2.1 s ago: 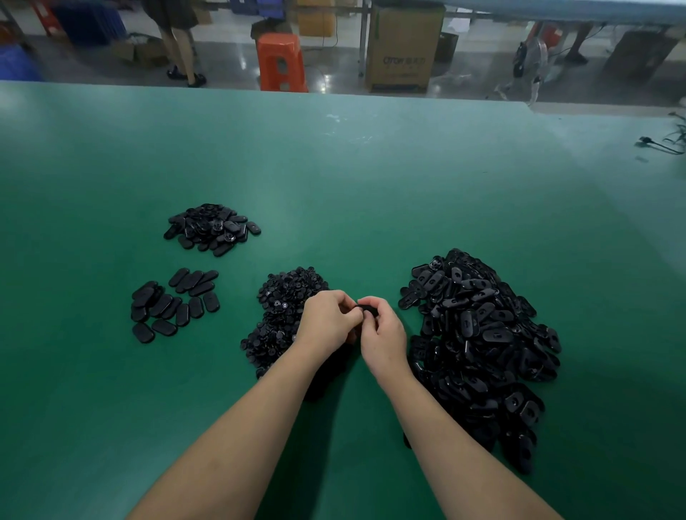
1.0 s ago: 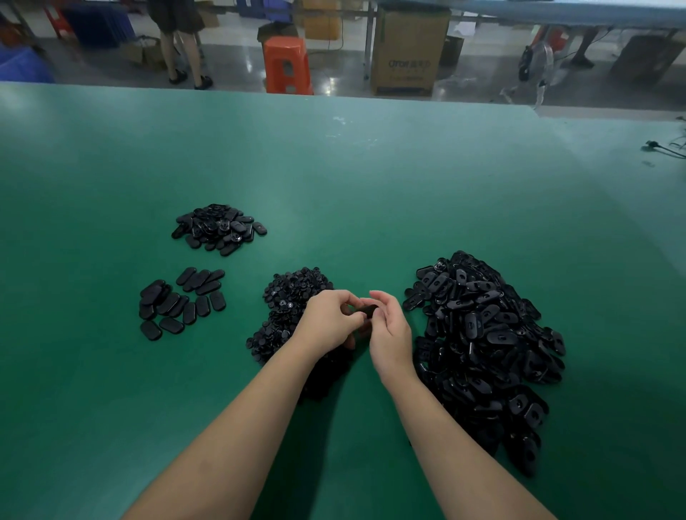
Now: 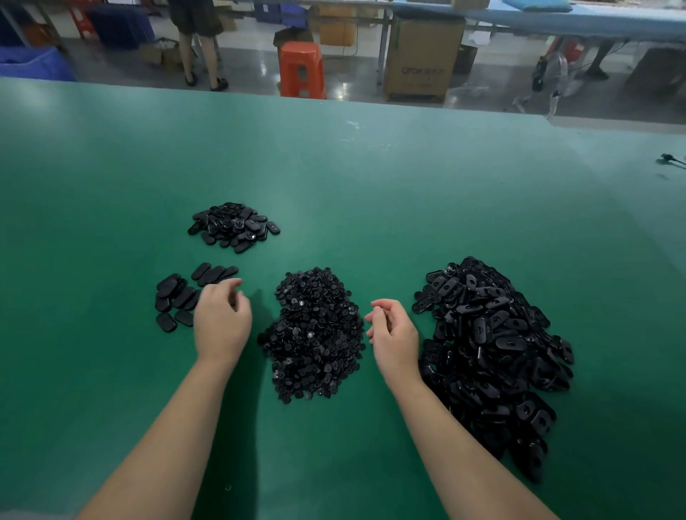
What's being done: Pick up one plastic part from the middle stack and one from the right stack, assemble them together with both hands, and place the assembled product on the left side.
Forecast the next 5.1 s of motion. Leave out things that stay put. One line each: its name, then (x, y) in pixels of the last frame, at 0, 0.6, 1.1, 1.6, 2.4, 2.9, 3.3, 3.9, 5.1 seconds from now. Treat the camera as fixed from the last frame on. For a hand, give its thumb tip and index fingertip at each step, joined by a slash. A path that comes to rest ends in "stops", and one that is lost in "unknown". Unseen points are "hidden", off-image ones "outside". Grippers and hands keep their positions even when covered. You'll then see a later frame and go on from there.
black oval plastic shell: hidden hidden (418, 303) (395, 276) (380, 303) (376, 307) stops
left hand: (236, 293)/(237, 281) (271, 300)/(276, 298) (270, 300)/(274, 299) (268, 301)/(273, 298) (280, 303)/(282, 302) (280, 307)/(281, 308) (287, 309)/(286, 307) (287, 310)/(288, 312) (303, 304)/(304, 309)
right hand: (377, 309)/(369, 307) (379, 302)/(370, 305) (432, 304)/(422, 294) (405, 278)/(393, 273) (392, 301)/(388, 296) (386, 304)/(382, 300) stops

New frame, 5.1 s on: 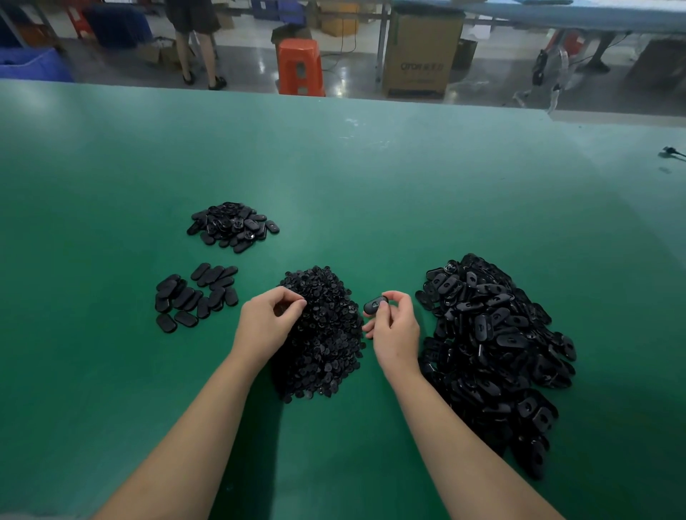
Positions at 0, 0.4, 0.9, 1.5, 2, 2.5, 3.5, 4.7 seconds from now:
black oval plastic shell: (375, 306) (376, 303) (376, 305) (376, 298) (380, 298) stops
small black plastic button: (301, 301) (329, 297) (365, 290) hidden hidden hidden hidden hidden
left hand: (303, 303)/(304, 308) (328, 303)/(334, 298) (361, 290)/(370, 288) (365, 298)/(368, 297) (370, 297)/(372, 298) (374, 298)/(383, 295) (375, 301)/(378, 299) (369, 298)/(374, 302)

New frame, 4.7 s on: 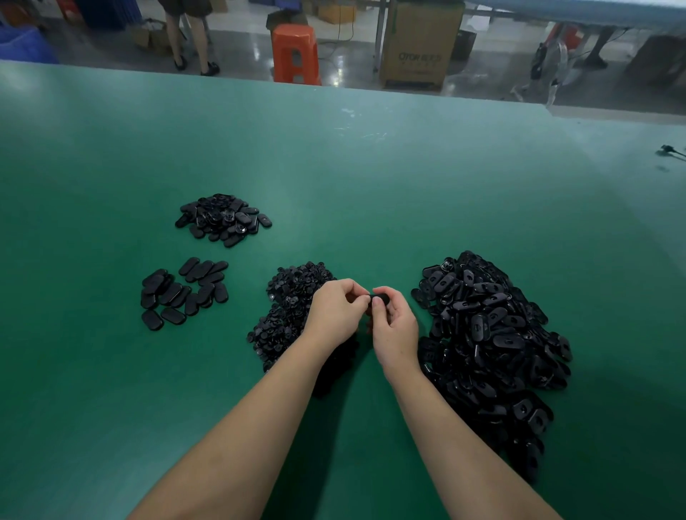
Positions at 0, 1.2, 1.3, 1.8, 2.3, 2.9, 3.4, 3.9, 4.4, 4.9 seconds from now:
black oval plastic shell: (378, 298) (186, 290) stops
black oval plastic shell: hidden hidden hidden hidden hidden (407, 290) (383, 278) (376, 289) (377, 297) (386, 292)
left hand: (364, 296)/(368, 300) (196, 287)/(182, 282) (204, 286)/(193, 276) (261, 290)/(266, 290) (262, 292)/(268, 297) (264, 292)/(270, 298) (264, 292)/(269, 298) (271, 294)/(275, 296) (270, 294)/(274, 296) (274, 299)/(271, 291)
right hand: (376, 301)/(371, 294) (374, 298)/(366, 300) (373, 299)/(366, 301) (361, 302)/(357, 312) (426, 300)/(429, 294) (416, 296)/(416, 292) (390, 283)/(393, 270) (383, 292)/(382, 290) (376, 300)/(378, 282) (380, 295)/(388, 293)

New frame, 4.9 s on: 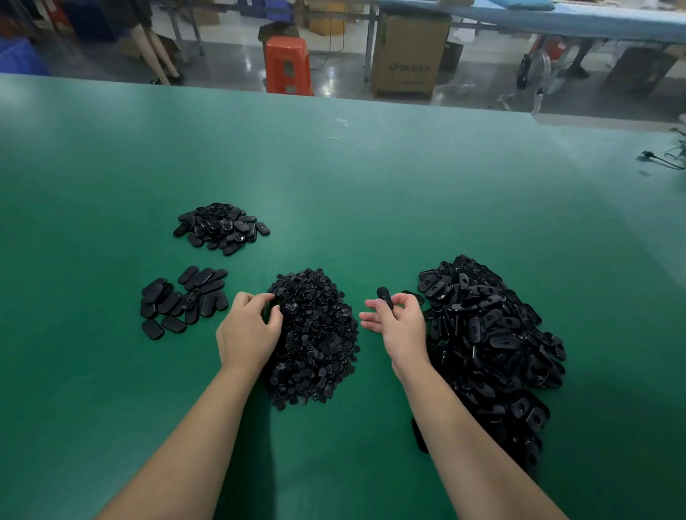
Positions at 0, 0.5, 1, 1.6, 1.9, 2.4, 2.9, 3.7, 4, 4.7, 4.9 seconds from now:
black oval plastic shell: (385, 297) (382, 300) (378, 303) (371, 310) (370, 311) (372, 310) (373, 304) (376, 305) (374, 305) (380, 305) (381, 305)
small black plastic button: hidden hidden hidden (271, 303) (286, 307) (302, 305) (355, 302) hidden hidden hidden hidden
left hand: (274, 306)/(271, 298) (276, 304)/(273, 299) (276, 305)/(277, 307) (273, 305)/(275, 310) (287, 311)/(285, 315) (302, 310)/(308, 304) (351, 303)/(359, 299) (365, 305)/(365, 306) (373, 307)/(365, 295) (370, 308)/(372, 307) (368, 308)/(370, 307)
right hand: (379, 299)/(387, 298) (376, 300)/(373, 297) (373, 303)/(375, 301) stops

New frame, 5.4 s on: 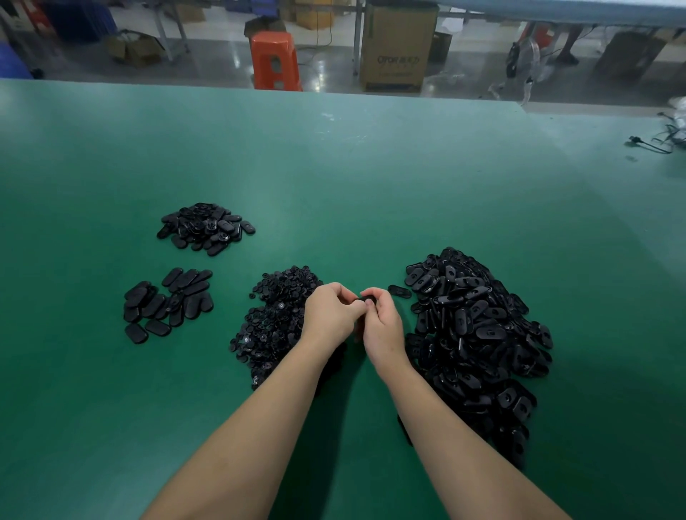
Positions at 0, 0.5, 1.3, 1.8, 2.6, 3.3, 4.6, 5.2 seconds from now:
black oval plastic shell: (367, 300) (367, 300) (331, 292) (164, 300) stops
black oval plastic shell: (400, 292) (400, 292) (400, 292) (400, 292) (400, 292) (387, 295) (348, 297) (344, 299)
left hand: (361, 303)/(356, 305) (353, 301)/(356, 303) (325, 295)/(328, 291) (159, 306)/(159, 300) (239, 301)/(251, 303) (254, 301)/(252, 302) (240, 300)/(245, 305) (282, 281)/(287, 281)
right hand: (367, 303)/(359, 298) (364, 302)/(361, 299) (364, 296)/(359, 290) (356, 298)/(354, 295) (345, 306)/(340, 306) (391, 296)/(391, 289) (356, 302)/(350, 290) (354, 302)/(347, 293)

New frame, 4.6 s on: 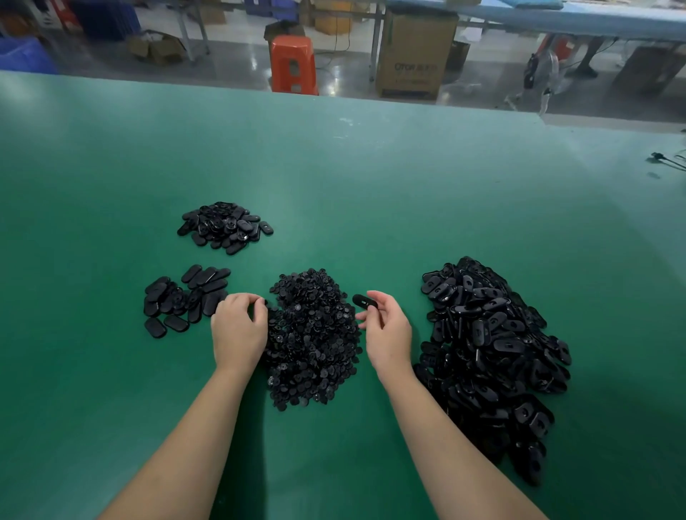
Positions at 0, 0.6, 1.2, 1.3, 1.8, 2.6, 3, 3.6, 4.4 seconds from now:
small black plastic button: hidden (308, 282) (358, 299) hidden hidden hidden hidden hidden hidden
left hand: (258, 300)/(262, 305) (302, 284)/(307, 284) (354, 297)/(358, 302) (355, 297)/(358, 303) (353, 298)/(354, 305) (358, 295)/(358, 300) (364, 307)/(361, 303) stops

